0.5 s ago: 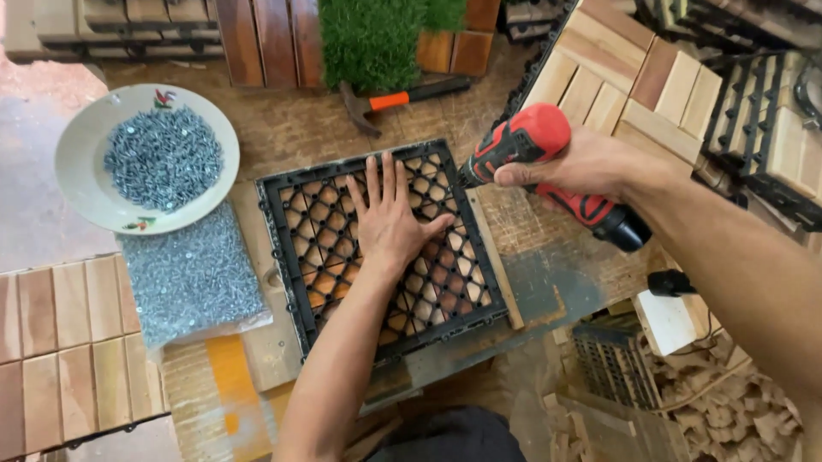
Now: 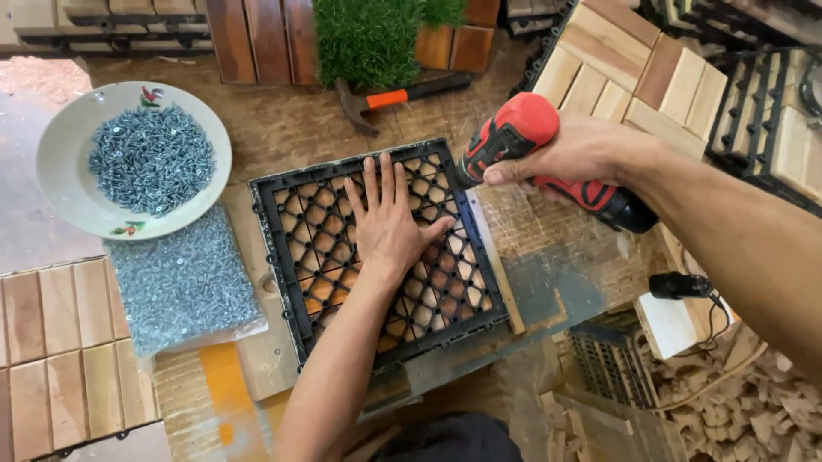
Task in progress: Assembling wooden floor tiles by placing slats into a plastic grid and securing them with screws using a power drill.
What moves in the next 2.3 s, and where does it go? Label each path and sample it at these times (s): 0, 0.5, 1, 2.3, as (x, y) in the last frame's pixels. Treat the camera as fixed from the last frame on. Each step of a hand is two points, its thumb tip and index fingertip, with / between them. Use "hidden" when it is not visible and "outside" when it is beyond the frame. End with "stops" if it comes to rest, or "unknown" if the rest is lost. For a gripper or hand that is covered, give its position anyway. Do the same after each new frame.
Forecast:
red and black cordless drill: (520, 135) (500, 153) (377, 216) (389, 295)
left hand: (452, 221)/(399, 165) (436, 219)/(401, 173) (195, 184)/(173, 190) (226, 237)/(239, 238)
right hand: (491, 185)/(519, 182) (496, 190)/(504, 164) (350, 257)/(362, 249) (370, 344)/(368, 250)

